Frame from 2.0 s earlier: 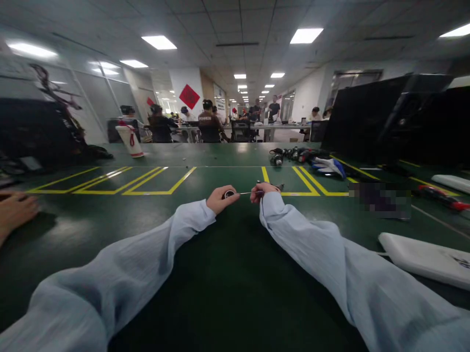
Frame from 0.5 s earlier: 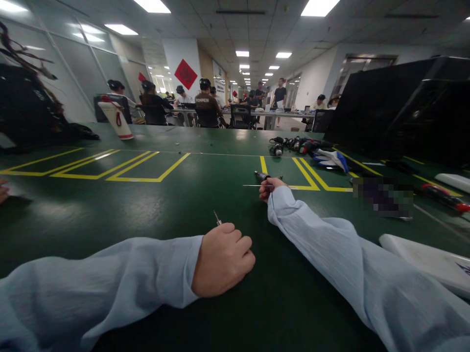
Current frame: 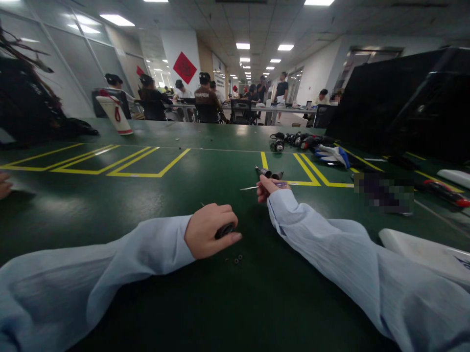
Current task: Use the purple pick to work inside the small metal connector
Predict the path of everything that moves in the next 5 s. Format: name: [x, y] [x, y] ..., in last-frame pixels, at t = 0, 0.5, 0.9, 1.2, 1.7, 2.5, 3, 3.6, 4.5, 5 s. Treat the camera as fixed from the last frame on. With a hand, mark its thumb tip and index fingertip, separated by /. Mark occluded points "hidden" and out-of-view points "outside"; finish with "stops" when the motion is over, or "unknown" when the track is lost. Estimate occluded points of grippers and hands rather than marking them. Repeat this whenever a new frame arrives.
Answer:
small cylindrical metal connector: [225, 230] [222, 219] [224, 219] [228, 211] [228, 214] [228, 219] [227, 218] [229, 218] stops
purple-handled pick: [260, 187] [262, 223] [259, 225] [264, 229] [266, 216] [258, 229] [267, 227] [259, 235] [260, 231] [261, 225]
tiny metal ring: [240, 256] [240, 256] [241, 257] [238, 246] [232, 217] hidden hidden hidden hidden hidden
left hand: [240, 238]/[234, 232] [231, 226]/[235, 220] [233, 226]/[236, 216] [232, 220]/[234, 205] [229, 223]/[234, 204] [233, 218]/[237, 208] [233, 219]/[236, 208] [234, 221]/[238, 208] [236, 222]/[238, 206] [237, 225]/[239, 208]
right hand: [259, 176]/[259, 185] [251, 202]/[261, 226] [240, 209]/[253, 233] [250, 205]/[258, 233] [258, 201]/[258, 223] [242, 223]/[249, 239] [248, 213]/[256, 239] [237, 223]/[254, 248] [246, 225]/[254, 241] [246, 215]/[255, 235]

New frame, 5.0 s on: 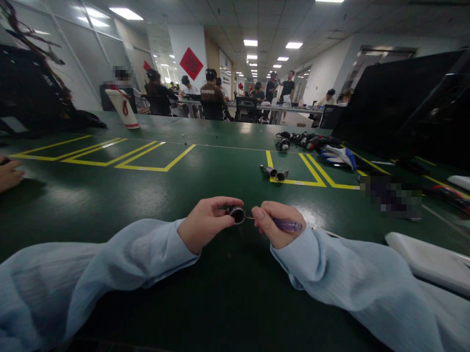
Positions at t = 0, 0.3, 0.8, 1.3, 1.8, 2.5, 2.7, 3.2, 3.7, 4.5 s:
purple-handled pick: [267, 222] [270, 222] [263, 237] [260, 243] [259, 249] [258, 231] [257, 232] [250, 228] [271, 219] [260, 231]
tiny metal ring: [229, 255] [229, 255] [229, 255] [229, 255] [229, 255] [229, 255] [229, 255] [229, 256] [234, 213] hidden
left hand: [242, 222]/[244, 204] [241, 223]/[245, 204] [243, 218]/[242, 201] [241, 216]/[242, 204] [239, 214]/[242, 206] [236, 216]/[240, 206] [237, 217]/[241, 206] [236, 217]/[239, 203] [233, 210]/[235, 198] [237, 213]/[242, 202]
right hand: [253, 211]/[261, 232] [251, 211]/[259, 232] [246, 231]/[252, 244] [241, 237]/[250, 244] [239, 241]/[250, 247] [244, 212]/[253, 236] [241, 216]/[252, 239] [232, 215]/[244, 237] [262, 205]/[261, 227] [244, 225]/[247, 235]

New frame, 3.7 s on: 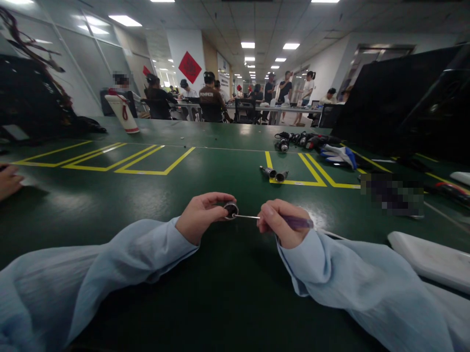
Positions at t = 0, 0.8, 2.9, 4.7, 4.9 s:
small cylindrical metal connector: [231, 210] [233, 215] [199, 163] [192, 205] [192, 205]
purple-handled pick: [270, 220] [260, 232] [272, 330] [235, 289] [244, 309]
left hand: [233, 212]/[234, 200] [237, 215]/[241, 203] [196, 164]/[200, 161] [244, 260]/[276, 248] [208, 189]/[222, 184]
right hand: [261, 206]/[261, 229] [243, 227]/[246, 237] [253, 346]/[240, 336] [228, 255]/[213, 253] [224, 287]/[203, 267]

